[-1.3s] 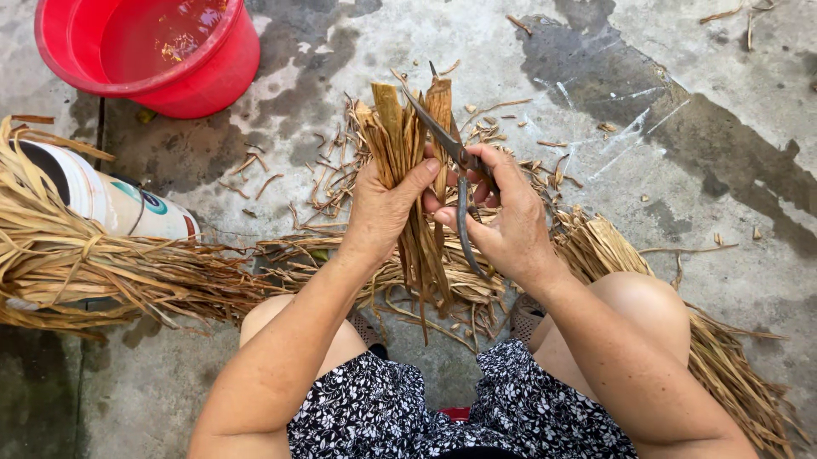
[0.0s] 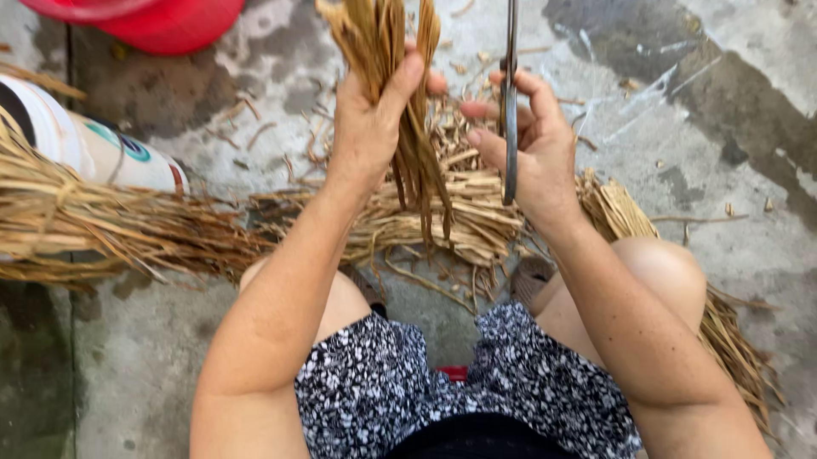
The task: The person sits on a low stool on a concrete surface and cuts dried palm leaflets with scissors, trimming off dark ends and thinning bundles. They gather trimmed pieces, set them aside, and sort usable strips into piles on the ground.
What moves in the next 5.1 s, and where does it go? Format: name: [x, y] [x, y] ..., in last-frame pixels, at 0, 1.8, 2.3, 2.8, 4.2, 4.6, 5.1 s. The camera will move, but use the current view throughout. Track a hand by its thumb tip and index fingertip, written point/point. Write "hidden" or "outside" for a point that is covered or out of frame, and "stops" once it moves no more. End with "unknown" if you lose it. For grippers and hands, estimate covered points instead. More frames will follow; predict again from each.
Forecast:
metal scissors: [509, 89] hidden [618, 240] [698, 241] [528, 152] [538, 171] [538, 182]
thick bundle of trimmed dried leaflets: [398, 89] hidden [610, 241] [602, 230] hidden hidden hidden
handful of long untrimmed dried leaflets: hidden hidden hidden hidden [408, 205] [377, 192] [396, 229]
left hand: [418, 64]/[422, 51] [391, 178]/[397, 136] [396, 188]/[398, 149] [362, 189]/[359, 158] [410, 209]/[412, 187] [383, 191]/[394, 171] [386, 254]/[395, 215]

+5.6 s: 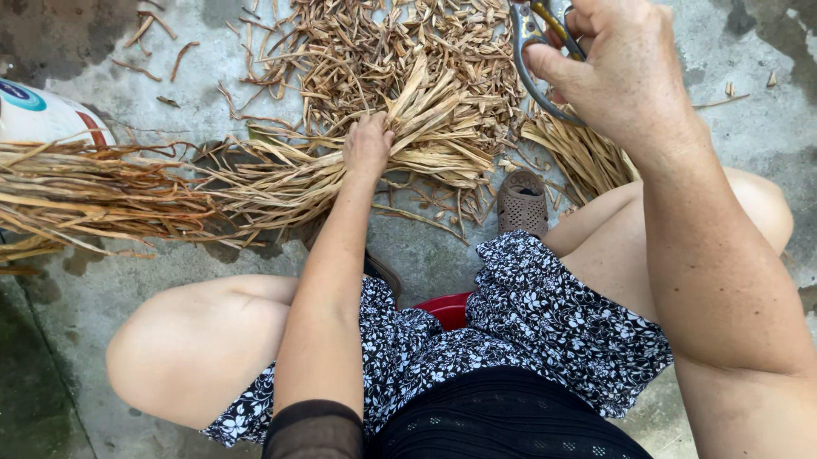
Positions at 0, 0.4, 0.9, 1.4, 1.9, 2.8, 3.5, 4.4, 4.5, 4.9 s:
metal scissors: [536, 38] [534, 6] outside [521, 17] [579, 37] outside [493, 18] [491, 22] stops
small bunch of dried leaflets: hidden [414, 74] outside outside [360, 72] [403, 30] [429, 34] [421, 31] [428, 32] [435, 29]
left hand: [397, 128]/[387, 106] [417, 92]/[407, 84] [418, 1]/outside [415, 22]/outside [390, 54]/[390, 57] [411, 9]/[415, 10] [436, 10]/[458, 5] [441, 11]/outside [447, 13]/outside [452, 15]/[458, 6]
right hand: [534, 48]/[559, 45] [532, 39]/outside [500, 52]/outside [500, 63]/outside [535, 15]/outside [509, 35]/outside [460, 84]/outside [455, 94]/outside [453, 92]/outside [453, 78]/outside

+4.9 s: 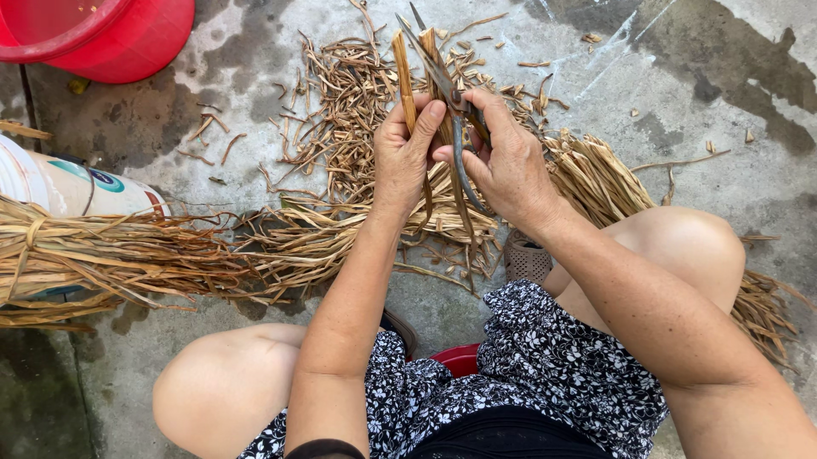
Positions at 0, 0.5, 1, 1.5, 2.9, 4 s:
metal scissors: [457, 112] [499, 103] [535, 121] [526, 112] [454, 120] [531, 117]
small bunch of dried leaflets: [421, 117] [362, 97] [389, 126] [392, 168] [364, 123] [390, 145]
left hand: [433, 107]/[439, 101] [374, 84]/[394, 93] [393, 130]/[393, 131] [402, 173]/[399, 176] [390, 112]/[393, 103] [388, 150]/[382, 153]
right hand: [436, 152]/[471, 92] [466, 111]/[491, 76] [499, 97]/[512, 115] [489, 98]/[502, 79] [440, 160]/[456, 110] [487, 82]/[492, 98]

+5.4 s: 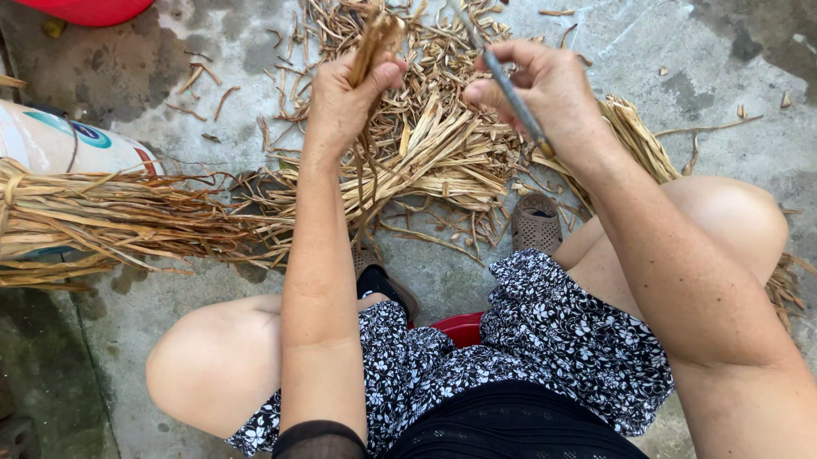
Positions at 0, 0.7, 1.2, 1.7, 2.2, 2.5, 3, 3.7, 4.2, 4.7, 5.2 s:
metal scissors: [498, 74] [559, 66] [542, 49] [497, 51] [539, 89] [529, 82] [522, 59] [516, 31] [491, 42] [495, 33] [576, 71]
small bunch of dried leaflets: [365, 70] [396, 101] [400, 116] [378, 60] [340, 64] [410, 132] [407, 144] [381, 64] [402, 58] [422, 68] [345, 60]
left hand: [395, 65]/[396, 61] [392, 106]/[394, 109] [414, 120]/[409, 120] [398, 47]/[404, 42] [365, 63]/[348, 60] [423, 140]/[415, 135] [427, 154]/[417, 145] [403, 55]/[406, 62] [430, 54]/[434, 57] [453, 65]/[458, 66] [372, 27]/[372, 31]
right hand: [471, 89]/[479, 70] [506, 35]/[515, 34] [499, 43]/[512, 17] [465, 85]/[492, 32] [491, 75]/[521, 74] [487, 76]/[503, 49] [483, 61]/[501, 17] [476, 66]/[509, 5] [459, 86]/[495, 19] [459, 75]/[498, 13] [540, 7]/[540, 23]

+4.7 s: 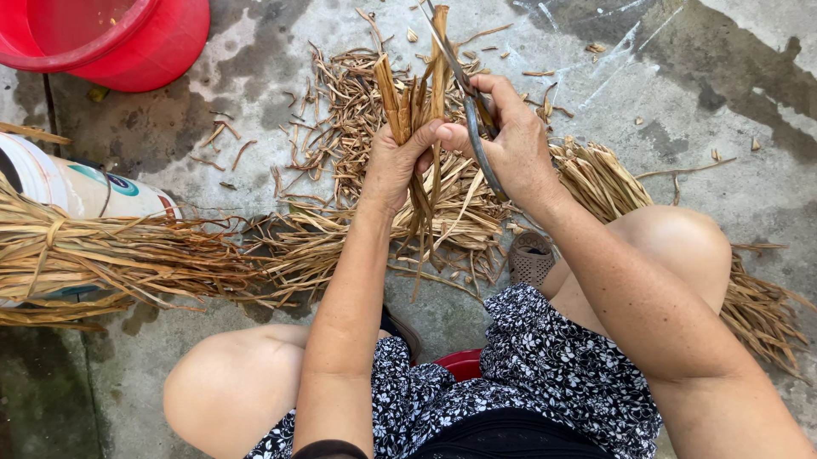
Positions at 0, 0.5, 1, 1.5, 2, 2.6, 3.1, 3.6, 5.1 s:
metal scissors: [470, 99] [538, 128] [551, 136] [553, 109] [567, 72] [510, 73] [511, 72] [497, 79] [460, 112]
small bunch of dried leaflets: [411, 128] [346, 122] [457, 193] [447, 179] [439, 158] [437, 126] [439, 127] [431, 128] [409, 124]
left hand: [437, 125]/[442, 125] [368, 97]/[369, 99] [460, 204]/[450, 195] [469, 192]/[460, 184] [458, 179]/[463, 161] [461, 129]/[460, 121] [463, 134]/[464, 122] [454, 129]/[457, 125] [423, 115]/[424, 111]
right hand: [441, 133]/[472, 84] [503, 81]/[505, 92] [516, 86]/[513, 109] [524, 77]/[533, 68] [526, 61]/[566, 17] [473, 104]/[496, 50] [473, 106]/[499, 47] [468, 116]/[489, 62] [432, 139]/[461, 98]

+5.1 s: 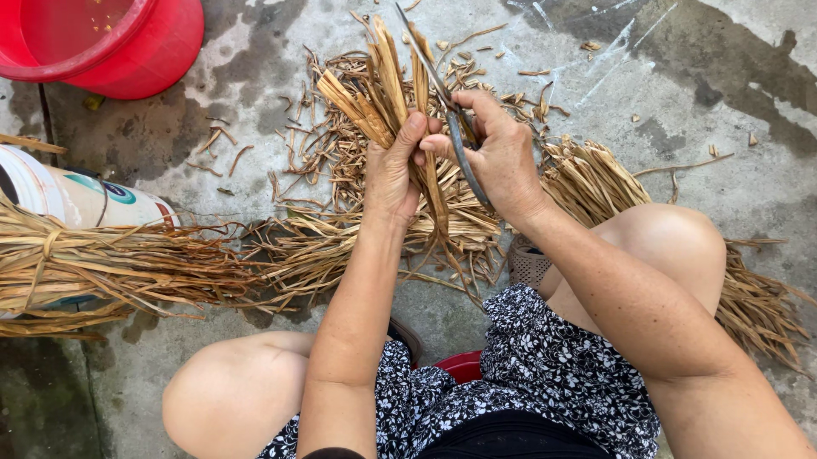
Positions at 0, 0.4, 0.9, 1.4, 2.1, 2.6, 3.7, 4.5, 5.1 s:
metal scissors: [453, 115] [470, 119] [501, 121] [520, 132] [503, 102] [469, 131] [504, 123] [483, 111] [462, 125]
small bunch of dried leaflets: [402, 128] [372, 125] [314, 120] [381, 173] [368, 141] [356, 138] [401, 190] [344, 144] [374, 131]
left hand: [416, 118]/[417, 114] [395, 121]/[392, 113] [341, 99]/[336, 99] [386, 169]/[385, 173] [385, 138]/[384, 130] [378, 142]/[378, 128] [418, 200]/[412, 196] [366, 146]/[366, 134] [395, 137]/[392, 120]
right hand: [425, 143]/[454, 100] [434, 133]/[457, 103] [458, 112]/[474, 93] [474, 106]/[482, 111] [468, 116]/[485, 87] [444, 159]/[465, 122] [465, 129]/[479, 98] [457, 142]/[483, 106] [436, 152]/[458, 116]

